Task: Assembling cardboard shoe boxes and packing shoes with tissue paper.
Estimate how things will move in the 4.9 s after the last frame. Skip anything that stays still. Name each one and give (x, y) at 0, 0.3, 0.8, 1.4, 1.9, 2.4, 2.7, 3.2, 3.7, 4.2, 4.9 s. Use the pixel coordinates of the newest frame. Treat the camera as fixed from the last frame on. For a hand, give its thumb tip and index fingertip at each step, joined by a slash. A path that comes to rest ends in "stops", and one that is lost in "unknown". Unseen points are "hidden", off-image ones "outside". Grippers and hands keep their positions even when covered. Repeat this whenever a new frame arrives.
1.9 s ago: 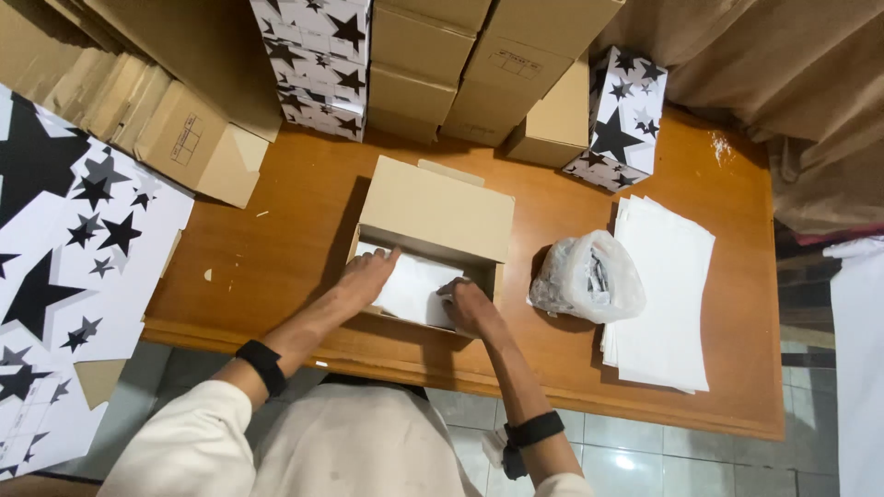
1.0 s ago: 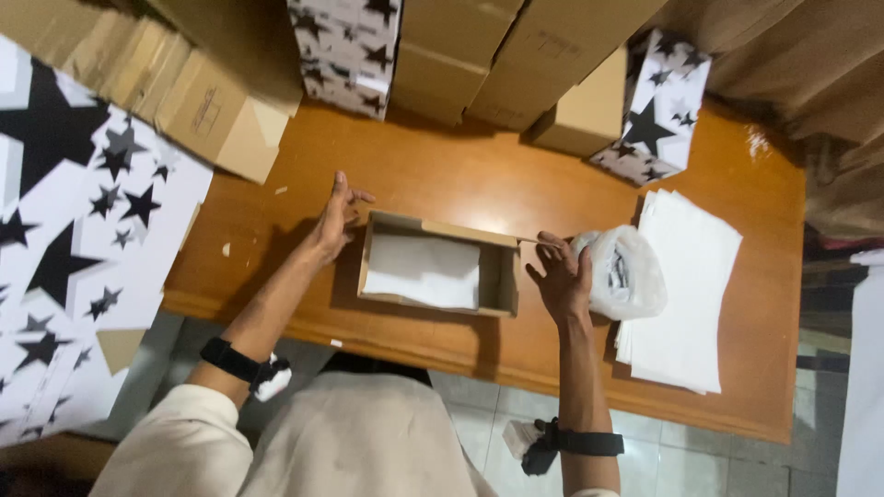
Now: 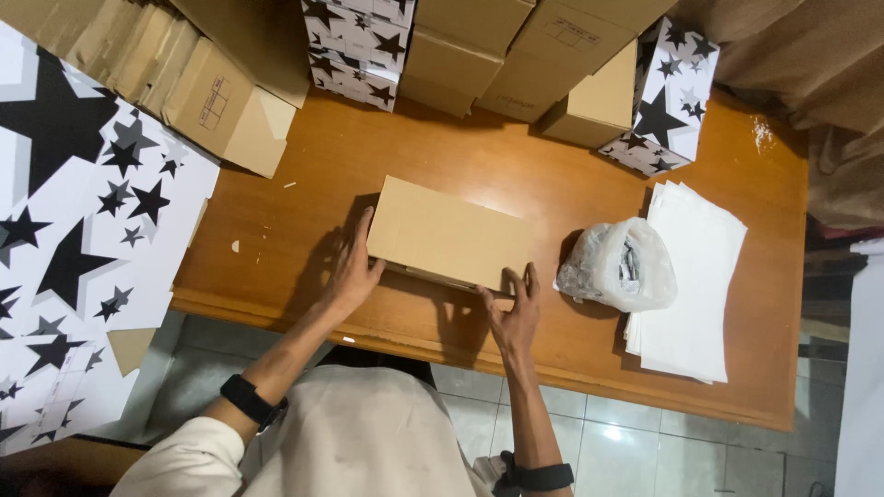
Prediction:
plain brown shoe box: (450, 237) (450, 234) (447, 233) (436, 239) (482, 247) (617, 240) (695, 210) (646, 99) (631, 69) (632, 82) (632, 82)
left hand: (385, 258)/(367, 209) (399, 270)/(380, 218) (394, 260)/(377, 221) (376, 266)/(350, 233) (380, 228)/(351, 198) (514, 209)/(493, 160) (614, 199)/(566, 147) (591, 189)/(539, 154) (569, 166)/(532, 143) (573, 192)/(545, 172) (513, 339)/(491, 308)
right hand: (480, 289)/(506, 272) (480, 285)/(501, 274) (476, 295)/(490, 275) (490, 289)/(505, 275) (509, 326)/(597, 250) (667, 282)/(637, 255) (713, 269)/(685, 258) (639, 170)/(636, 157) (635, 107)/(633, 93) (653, 152)/(638, 144) (608, 315)/(618, 301)

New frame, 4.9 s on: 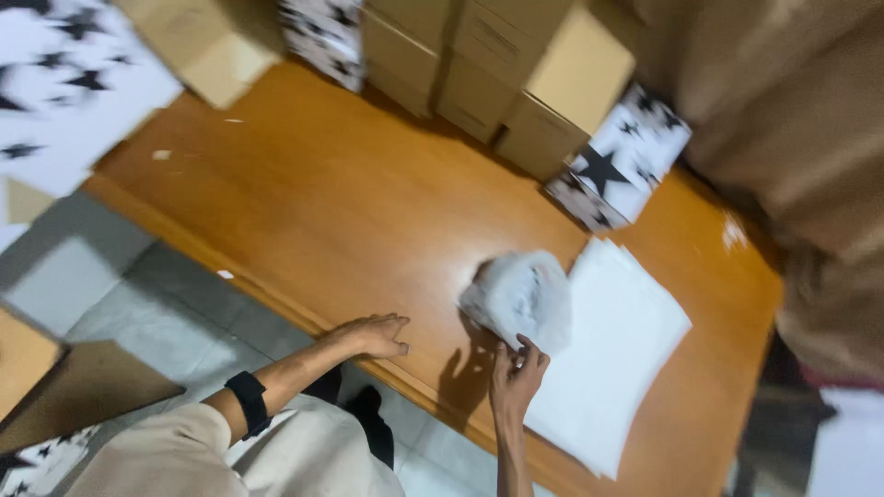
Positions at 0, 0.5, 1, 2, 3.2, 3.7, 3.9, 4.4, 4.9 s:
white star-patterned shoe box: hidden (55, 73) (7, 38) (301, 183) (398, 254) (377, 236) (376, 215) (366, 209) (352, 189)
left hand: (407, 345)/(402, 312) (243, 213)/(213, 187) (2, 107)/outside (198, 122)/(209, 117) (303, 203)/(315, 167) (330, 179)/(322, 165) (337, 175)/(338, 165) (326, 173)/(332, 155) (311, 178)/(305, 174)
right hand: (503, 345)/(519, 336) (293, 230)/(294, 215) (107, 158)/(99, 126) (451, 240)/(443, 211) (488, 275)/(500, 265) (457, 319)/(472, 309) (434, 289)/(473, 244) (398, 284)/(437, 243) (450, 261)/(469, 256)

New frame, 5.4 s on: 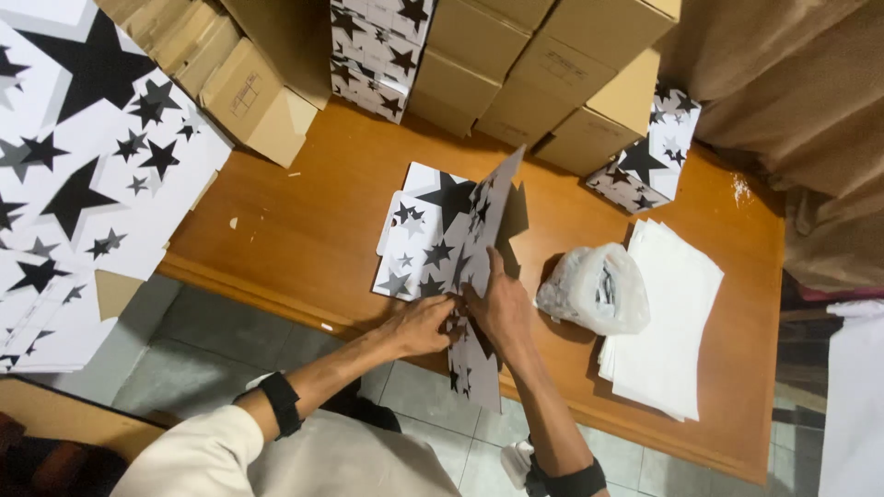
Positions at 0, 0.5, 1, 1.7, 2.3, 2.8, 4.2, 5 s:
white star-patterned shoe box: (463, 262) (458, 329) (430, 324) (443, 260) (446, 267) (443, 258) (449, 260) (439, 256)
left hand: (453, 333)/(455, 312) (410, 317)/(409, 293) (408, 297)/(371, 262) (389, 177)/(388, 154) (393, 253)/(350, 229) (403, 234)/(377, 167) (453, 275)/(442, 237) (423, 248)/(394, 195)
right hand: (467, 286)/(494, 251) (520, 353)/(506, 329) (497, 332)/(479, 316) (505, 289)/(526, 262) (493, 273)/(530, 253) (511, 247)/(558, 219) (494, 260)/(489, 241) (495, 251)/(506, 226)

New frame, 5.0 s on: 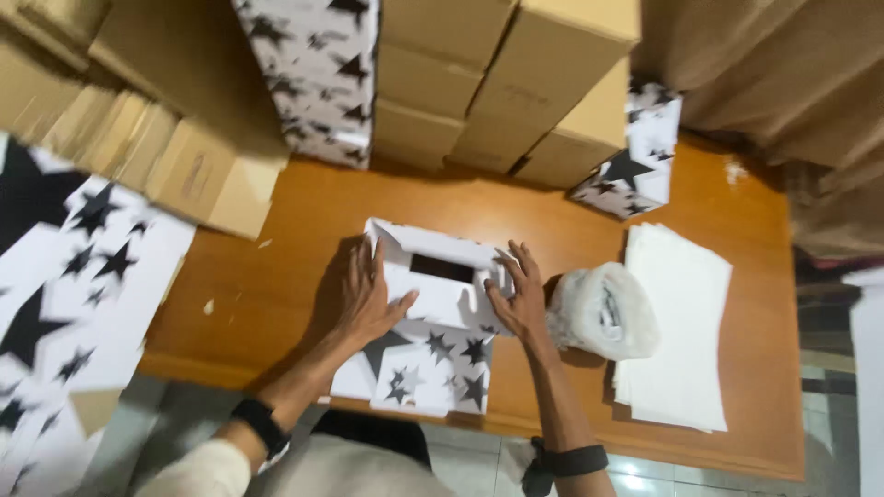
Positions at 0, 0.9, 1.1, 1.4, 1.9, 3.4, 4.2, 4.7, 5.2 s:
white star-patterned shoe box: (431, 301) (440, 291) (433, 288) (475, 255) (447, 306) (425, 289) stops
white tissue paper sheet: (677, 327) (677, 327) (677, 327) (677, 327) (677, 327) (658, 324) (687, 372) (689, 411) (670, 408)
left hand: (413, 293)/(376, 241) (374, 247)/(346, 225) (371, 252)/(352, 233) (321, 252)/(344, 227) (357, 326)/(354, 297) (568, 418)/(567, 396) (623, 399)/(587, 428) (646, 396)/(634, 392) (620, 387)/(601, 362)
right hand: (490, 287)/(499, 259) (505, 285)/(546, 271) (502, 285)/(522, 278) (558, 334)/(575, 292) (500, 371)/(516, 343) (674, 402)/(681, 396) (735, 414)/(715, 417) (739, 446)/(721, 431) (695, 414)/(693, 416)

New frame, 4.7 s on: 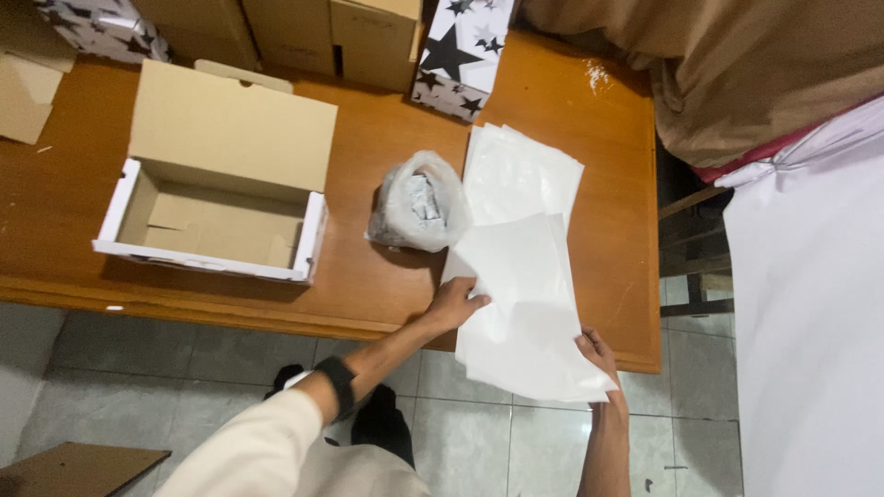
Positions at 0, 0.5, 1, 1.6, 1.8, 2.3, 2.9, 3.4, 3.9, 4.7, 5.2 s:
white star-patterned shoe box: (221, 193) (221, 193) (221, 193) (221, 193) (221, 193) (221, 193) (221, 193) (221, 193) (221, 193) (266, 187) (302, 199)
white tissue paper sheet: (525, 306) (515, 307) (533, 263) (468, 232) (376, 214) (241, 218) (261, 222) (254, 207) (225, 209) (246, 209) (296, 231)
white plastic bag of packets: (418, 203) (418, 203) (418, 203) (418, 203) (418, 203) (418, 203) (418, 203) (421, 191) (405, 142) (371, 91) (371, 91)
left hand: (488, 299)/(483, 299) (467, 294)/(452, 274) (487, 277)/(459, 258) (414, 213)/(405, 202) (297, 189)/(298, 190) (230, 206)/(228, 192) (242, 239)/(249, 240) (296, 240)/(301, 220) (336, 225)/(344, 203) (214, 202)/(217, 176) (254, 261)/(296, 229)
right hand: (578, 336)/(571, 328) (551, 316)/(555, 320) (564, 269)/(569, 269) (522, 221)/(507, 216) (422, 210)/(423, 224) (301, 229)/(301, 214) (281, 242)/(276, 229) (419, 224)/(477, 168) (438, 149)/(450, 134) (312, 222)/(321, 215) (309, 271)/(293, 226)

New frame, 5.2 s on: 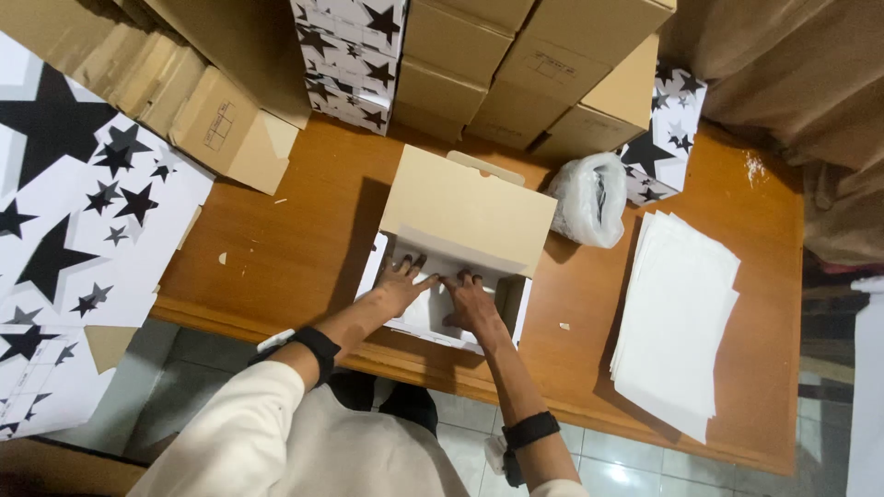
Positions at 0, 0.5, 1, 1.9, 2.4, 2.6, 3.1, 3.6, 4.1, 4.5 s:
white star-patterned shoe box: (456, 258) (456, 258) (449, 257) (446, 265) (436, 262) (432, 264) (450, 261) (451, 251) stops
small silica gel packet: hidden hidden hidden hidden hidden (617, 205) (381, 261) stops
left hand: (399, 304)/(439, 277) (399, 306)/(424, 280) (426, 260)/(432, 219) (455, 349)/(461, 325) (423, 308)/(427, 291) (417, 308)/(416, 296) (417, 315)/(416, 309) (376, 281)/(366, 245) (383, 302)/(369, 251) (385, 300)/(372, 250)
right hand: (452, 323)/(442, 277) (468, 321)/(457, 277) (518, 278)/(525, 259) (598, 216)/(594, 198) (580, 209)/(581, 215) (614, 194)/(616, 193) (486, 255)/(485, 239) (511, 318)/(526, 292) (492, 325)/(524, 294) (484, 329)/(506, 303)

